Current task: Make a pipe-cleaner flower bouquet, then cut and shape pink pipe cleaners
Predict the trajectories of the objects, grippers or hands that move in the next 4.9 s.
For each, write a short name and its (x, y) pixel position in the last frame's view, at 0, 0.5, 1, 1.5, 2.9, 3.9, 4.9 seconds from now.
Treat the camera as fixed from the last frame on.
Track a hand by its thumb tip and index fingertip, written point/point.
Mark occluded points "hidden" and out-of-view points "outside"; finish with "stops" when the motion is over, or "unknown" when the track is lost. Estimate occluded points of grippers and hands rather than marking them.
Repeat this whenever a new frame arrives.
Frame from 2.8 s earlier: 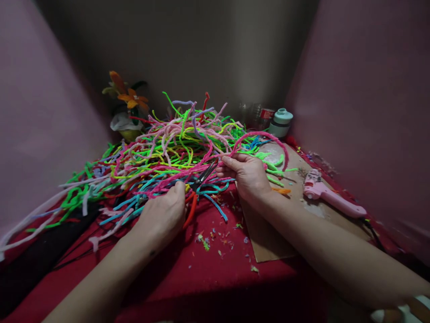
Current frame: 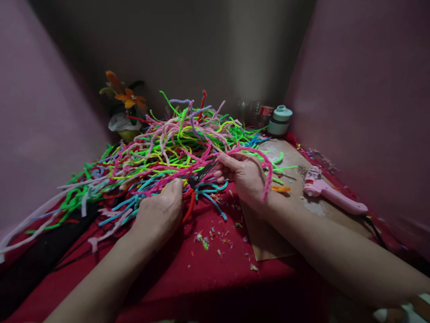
scissors with red and yellow handles: (192, 184) (192, 184) (191, 186) (193, 188) (192, 189) (193, 191) (143, 165)
hot pink pipe cleaner: (223, 154) (221, 156) (220, 156) (220, 156) (220, 158) (219, 158) (197, 180)
left hand: (180, 196)/(177, 195) (180, 198)/(179, 197) (183, 198)/(183, 198) (183, 200)/(181, 200) (182, 201)/(181, 200) (183, 202)/(184, 202) (183, 178)/(179, 182)
right hand: (219, 155)/(219, 162) (218, 157)/(218, 165) (217, 159)/(217, 165) (218, 157)/(218, 164) (216, 160)/(219, 169) (216, 161)/(218, 169) (201, 177)/(200, 184)

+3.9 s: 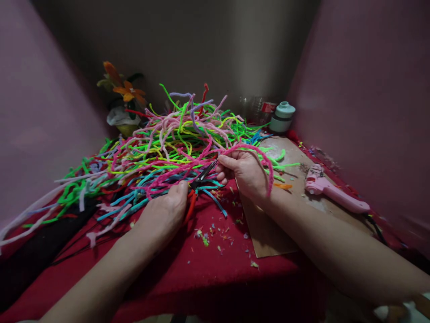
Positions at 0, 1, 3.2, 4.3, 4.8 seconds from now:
scissors with red and yellow handles: (193, 187) (142, 159) (77, 152) (181, 173) (178, 171)
hot pink pipe cleaner: (220, 153) (197, 176) (217, 170) (195, 187) (195, 187)
left hand: (183, 198)/(184, 198) (184, 173)/(179, 177) (126, 156)/(116, 169) (202, 196)/(189, 188) (202, 195)/(188, 190)
right hand: (217, 157)/(220, 165) (202, 173)/(201, 179) (225, 155)/(225, 149) (196, 185)/(197, 188) (197, 186)/(196, 186)

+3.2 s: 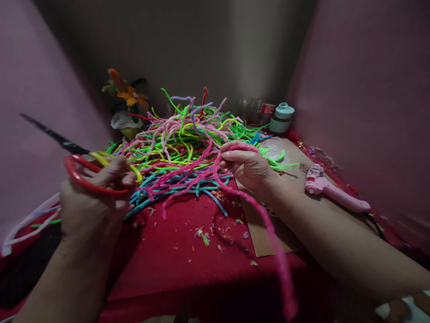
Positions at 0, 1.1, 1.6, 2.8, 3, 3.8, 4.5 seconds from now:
scissors with red and yellow handles: (84, 154) (182, 173) (179, 171) (188, 183) (188, 184) (191, 186) (196, 190)
hot pink pipe cleaner: (216, 170) (195, 187) (195, 187) (210, 170) stops
left hand: (130, 157)/(120, 170) (202, 195)/(189, 188) (202, 195)/(188, 190) (180, 196)/(176, 198) (181, 197)/(177, 198) (183, 198)/(182, 199) (192, 200)/(191, 202)
right hand: (224, 155)/(224, 150) (196, 185)/(197, 187) (197, 185)/(196, 186) (213, 161)/(215, 161) stops

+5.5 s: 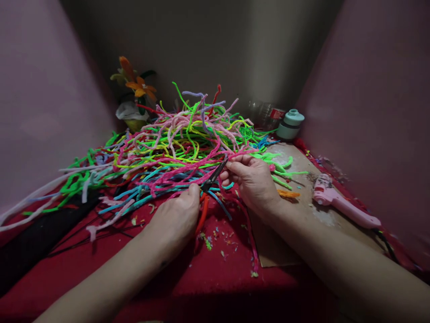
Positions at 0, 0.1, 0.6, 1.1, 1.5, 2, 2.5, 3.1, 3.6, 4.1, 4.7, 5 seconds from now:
scissors with red and yellow handles: (204, 189) (203, 189) (193, 178) (187, 167) (190, 170) (190, 168) (187, 167) (188, 167) (189, 168) (205, 192) (209, 193) (209, 193)
hot pink pipe cleaner: (220, 172) (220, 172) (220, 173) (213, 178) (206, 183) (200, 190) (197, 190) (200, 184) (203, 185) (223, 170) (222, 164) (223, 165)
left hand: (193, 202)/(195, 202) (193, 202)/(196, 201) (187, 197)/(188, 196) (214, 188)/(204, 194) (213, 195)/(206, 200) (209, 193)/(203, 190) (207, 192)/(201, 190) unknown
right hand: (225, 164)/(231, 163) (225, 164)/(232, 163) (226, 163)/(231, 163) (222, 168)/(226, 168) (217, 174)/(219, 172) (219, 166)/(221, 175) (216, 170)/(218, 174) (223, 166)/(230, 169) (205, 187)/(207, 189) (230, 158)/(229, 160) (234, 152)/(237, 151) (239, 146)/(245, 151)

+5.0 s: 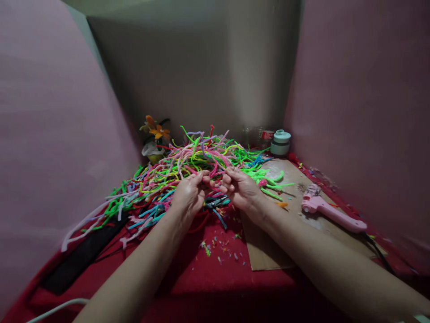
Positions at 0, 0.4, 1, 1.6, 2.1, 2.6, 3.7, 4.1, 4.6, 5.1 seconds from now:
scissors with red and yellow handles: (206, 208) (206, 208) (206, 208) (206, 208) (206, 208) (206, 208) (206, 208) (207, 205) (198, 202) (190, 193)
hot pink pipe cleaner: (215, 184) (212, 184) (205, 193) (204, 182) (209, 181) (210, 177) (199, 178) (213, 167) (215, 167) (214, 175)
left hand: (206, 172)/(207, 172) (210, 167)/(209, 173) (197, 169)/(199, 173) (206, 168)/(207, 173) (209, 170)/(212, 174) (214, 176)/(214, 183) (183, 164)/(184, 170) (198, 212)/(197, 215) (189, 209)/(186, 211) (181, 202)/(179, 199)
right hand: (224, 168)/(230, 172) (217, 178)/(221, 179) (211, 185)/(213, 186) (208, 185)/(206, 184) (212, 182)/(214, 187) (216, 179)/(219, 184) (211, 183)/(212, 185) (222, 172)/(221, 173) (223, 170)/(221, 170) (219, 175)/(217, 178)

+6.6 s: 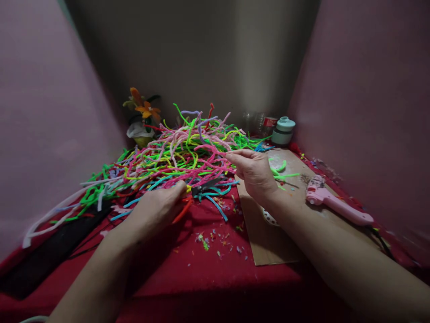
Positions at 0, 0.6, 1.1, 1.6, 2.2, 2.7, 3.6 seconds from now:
scissors with red and yellow handles: (193, 191) (199, 207) stops
hot pink pipe cleaner: (216, 153) (209, 159) (203, 149) (208, 161) (207, 157) (203, 164) (197, 160)
left hand: (186, 199)/(181, 200) (207, 181)/(206, 174) (162, 129)/(165, 135) (219, 165)/(220, 171) (218, 153)/(218, 159) (202, 148)/(205, 160) (205, 157)/(202, 163)
right hand: (226, 155)/(225, 157) (222, 160)/(222, 163) (219, 164)/(218, 167) (226, 157)/(224, 158) (219, 162)/(217, 165) (213, 173)/(215, 178) (208, 176)/(210, 180)

